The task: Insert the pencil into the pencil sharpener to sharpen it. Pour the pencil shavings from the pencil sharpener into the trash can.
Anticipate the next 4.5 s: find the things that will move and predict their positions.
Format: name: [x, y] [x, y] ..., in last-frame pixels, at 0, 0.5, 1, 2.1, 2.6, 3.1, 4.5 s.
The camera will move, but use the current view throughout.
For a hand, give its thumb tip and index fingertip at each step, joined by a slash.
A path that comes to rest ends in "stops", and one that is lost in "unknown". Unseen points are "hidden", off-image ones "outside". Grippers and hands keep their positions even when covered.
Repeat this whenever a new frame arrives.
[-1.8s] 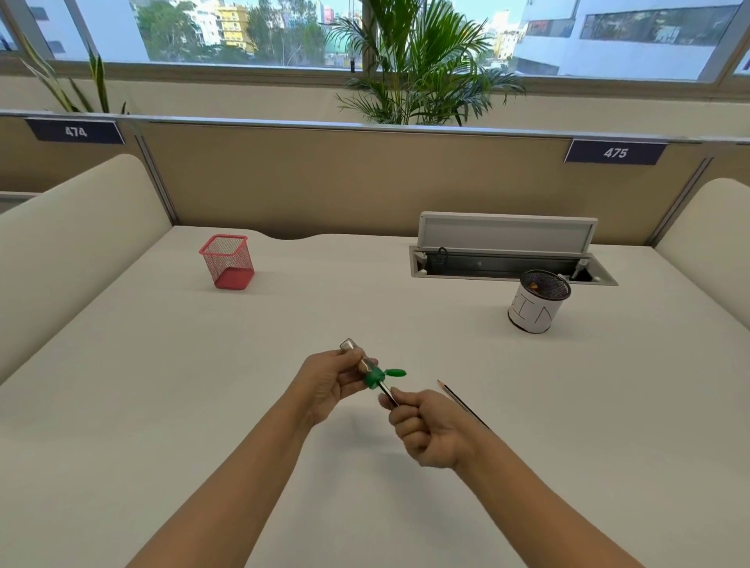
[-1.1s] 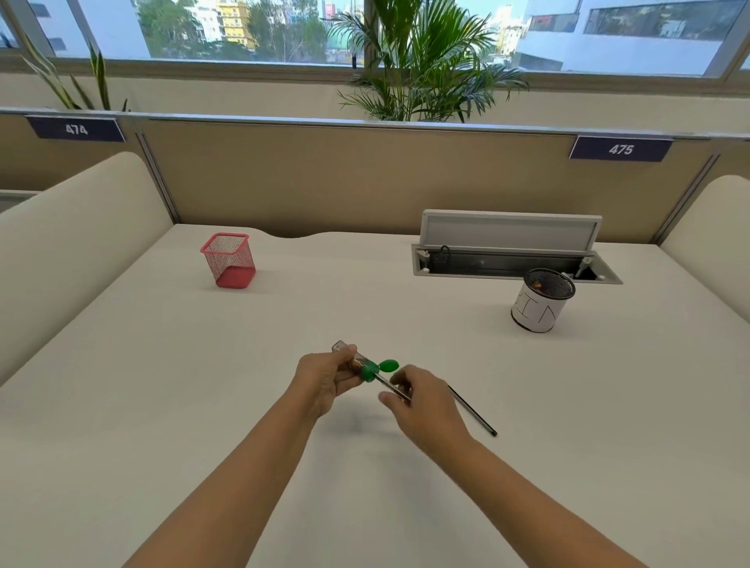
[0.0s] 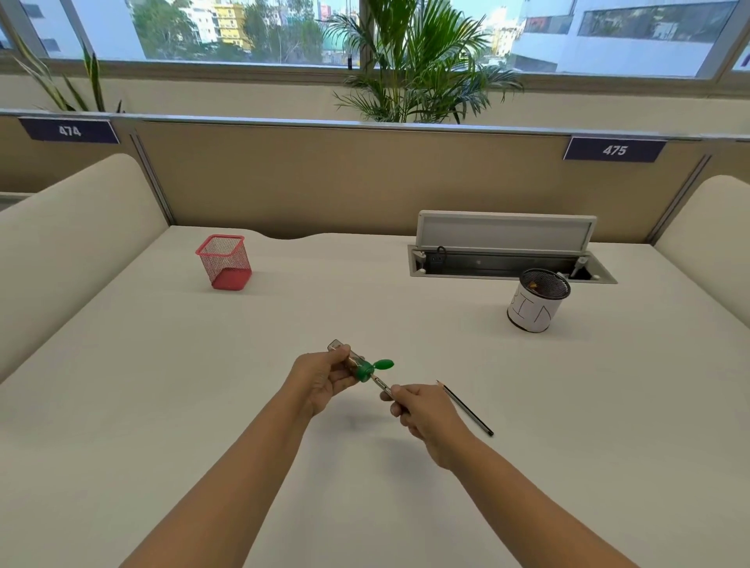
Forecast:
clear pencil sharpener container: [345, 354] [333, 359] [334, 375] [340, 378] [355, 377] [363, 379] [372, 391]
green pencil sharpener lid: [364, 370] [354, 370] [354, 388] [358, 394] [374, 386] [381, 379] [387, 383]
black and silver pencil: [398, 402] [414, 403] [461, 401] [438, 401] [440, 407] [443, 417] [443, 417]
left hand: [350, 350]/[356, 360] [338, 356]/[340, 362] [340, 371]/[340, 377] [346, 376]/[344, 383] [358, 373]/[360, 378] [366, 372]/[369, 376] [392, 396]/[387, 394]
right hand: [391, 386]/[379, 401] [413, 395]/[399, 406] [457, 399]/[446, 399] [450, 400]/[451, 403] [430, 373]/[428, 366] [386, 389]/[398, 356] [374, 399]/[390, 382]

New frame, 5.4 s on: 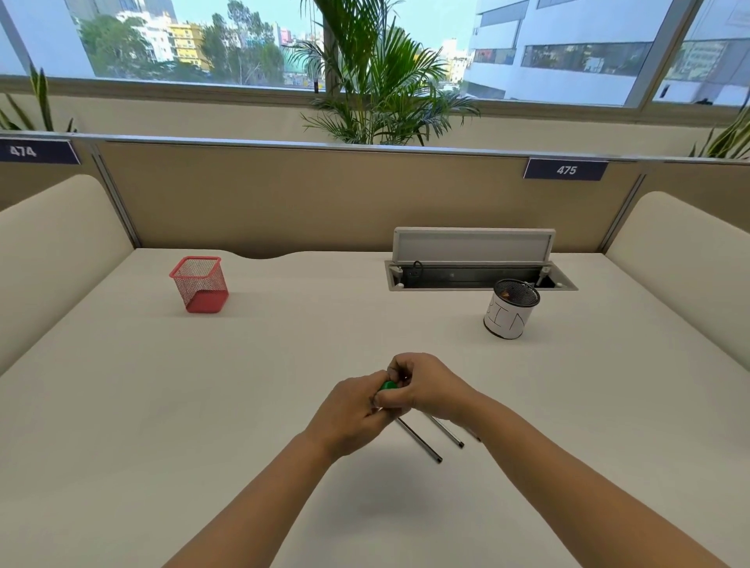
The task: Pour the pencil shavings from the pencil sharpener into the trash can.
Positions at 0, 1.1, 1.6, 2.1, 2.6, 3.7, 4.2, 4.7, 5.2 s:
clear pencil sharpener container: [376, 401] [389, 397] [391, 387] [394, 377] [389, 365] [417, 342] [515, 272] [511, 269] [507, 266]
green pencil sharpener lid: [389, 385] [402, 379] [404, 378] [400, 360] [397, 341] [437, 315] [555, 251] [531, 273] [524, 269]
left hand: [404, 400]/[397, 402] [421, 399]/[408, 403] [424, 396]/[413, 399] [416, 383]/[409, 377] [393, 378]/[403, 362] [418, 354]/[430, 333] [519, 279]/[515, 263] [521, 279]/[527, 260] [498, 258]/[498, 247]
right hand: [373, 402]/[393, 387] [389, 394]/[408, 382] [392, 398]/[410, 382] [396, 363]/[391, 344] [396, 340]/[391, 320] [443, 307]/[436, 311] [550, 252]/[555, 246] [530, 275]/[528, 262] [530, 268]/[522, 262]

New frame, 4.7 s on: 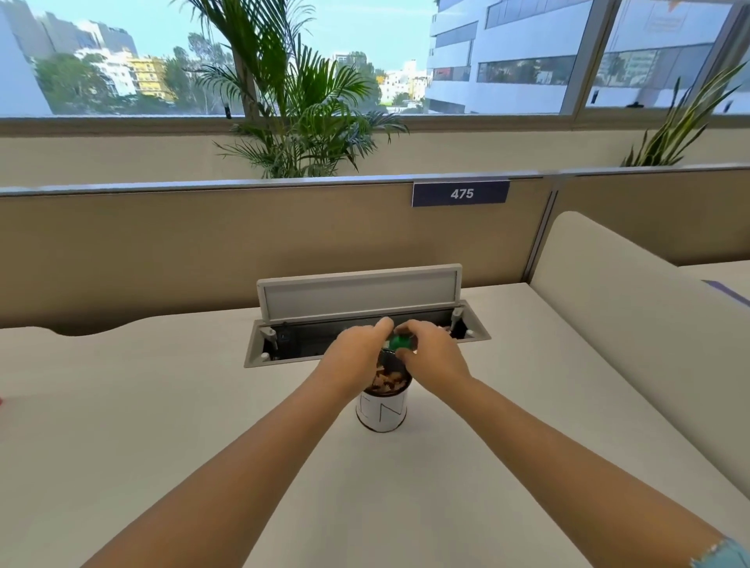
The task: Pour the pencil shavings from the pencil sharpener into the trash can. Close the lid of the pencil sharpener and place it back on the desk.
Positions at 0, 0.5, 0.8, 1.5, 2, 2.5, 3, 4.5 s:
clear pencil sharpener container: [357, 346] [359, 338] [363, 360] [351, 372] [340, 379] [345, 378] [359, 338] [269, 422]
green pencil sharpener lid: [400, 342] [389, 338] [377, 335] [373, 345] [361, 349] [374, 346] [388, 342] [381, 391]
left hand: [383, 354]/[390, 326] [344, 329]/[350, 312] [383, 319]/[378, 331] [380, 332]/[374, 343] [365, 333]/[357, 344] [388, 336]/[367, 322] [351, 333]/[359, 309] [261, 414]/[270, 421]
right hand: [397, 345]/[396, 326] [395, 337]/[390, 326] [386, 331]/[377, 323] [379, 337]/[384, 325] [394, 344]/[389, 341] [368, 350]/[362, 333] [382, 345]/[383, 324] [384, 380]/[379, 374]

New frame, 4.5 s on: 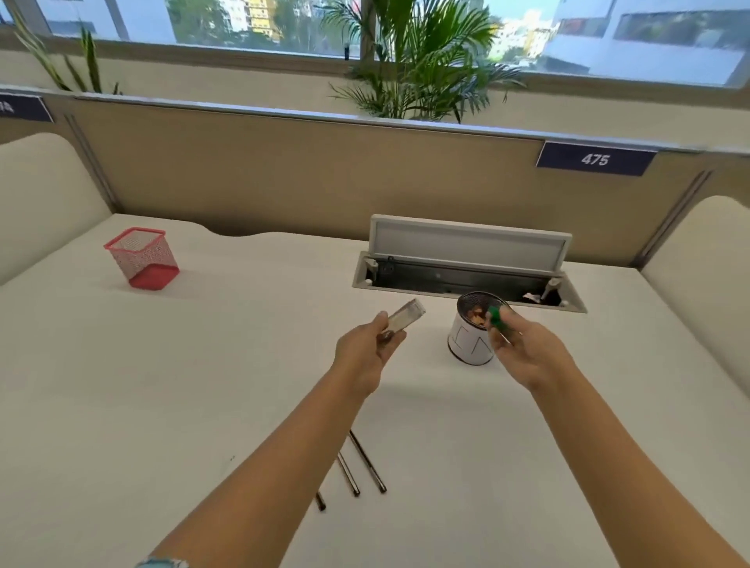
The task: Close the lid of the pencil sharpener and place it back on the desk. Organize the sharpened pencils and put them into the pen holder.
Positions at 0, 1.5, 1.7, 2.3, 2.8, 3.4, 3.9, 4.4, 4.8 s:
clear pencil sharpener container: [403, 317] [236, 392] [245, 390] [271, 381] [312, 381] [376, 344] stops
green pencil sharpener lid: [497, 317] [243, 397] [254, 397] [286, 385] [332, 388] [389, 358] stops
left hand: [388, 315]/[393, 323] [208, 387]/[205, 377] [216, 393]/[212, 372] [253, 390]/[266, 384] [276, 392]/[280, 361] [200, 406]/[198, 384] [198, 403]/[197, 380] [198, 405]/[197, 382] [231, 405]/[234, 379]
right hand: [495, 312]/[491, 308] [242, 402]/[244, 383] [256, 399]/[259, 386] [285, 388]/[281, 373] [324, 395]/[332, 381] [380, 358]/[399, 350] [233, 449]/[235, 438] [238, 445]/[243, 442] [444, 304]/[445, 309]

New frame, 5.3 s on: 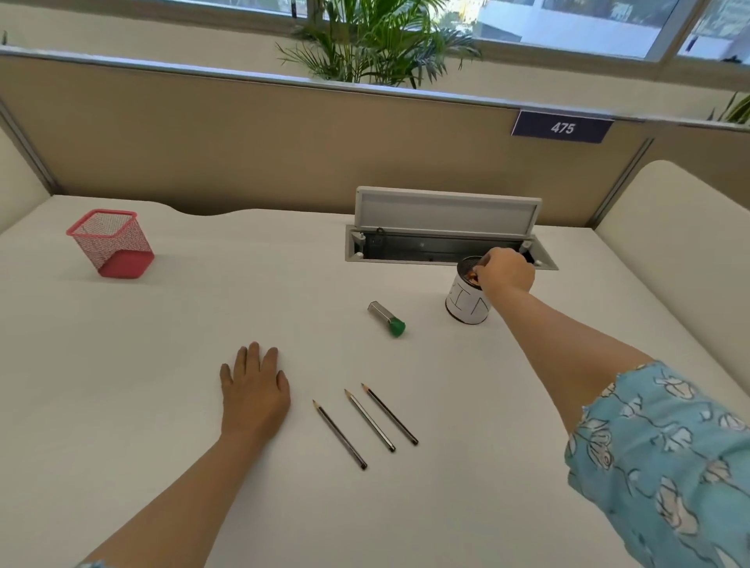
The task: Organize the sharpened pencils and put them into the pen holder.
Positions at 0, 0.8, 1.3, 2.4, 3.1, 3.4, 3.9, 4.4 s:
black and silver pencil: [370, 420] [370, 420] [358, 404] [334, 406] [228, 400] [199, 402] [180, 399] [102, 352]
black striped pencil: [390, 415] [391, 399] [383, 380] [345, 397] [240, 391] [213, 392] [201, 395] [136, 347]
black striped pencil: [340, 434] [340, 434] [340, 434] [325, 432] [216, 429] [182, 408] [156, 406] [71, 356]
left hand: [274, 371]/[270, 347] [260, 391]/[262, 365] [237, 410]/[247, 379] [237, 409]/[247, 382] [217, 402]/[233, 395] [192, 395]/[208, 390] [159, 377]/[176, 371] [86, 332]/[108, 323]
right hand: [481, 265]/[486, 266] [391, 405]/[398, 403] [364, 404]/[376, 397] [321, 414]/[334, 424] [200, 401]/[199, 409] [199, 412]/[184, 416] [166, 384]/[160, 403] [87, 344]/[97, 354]

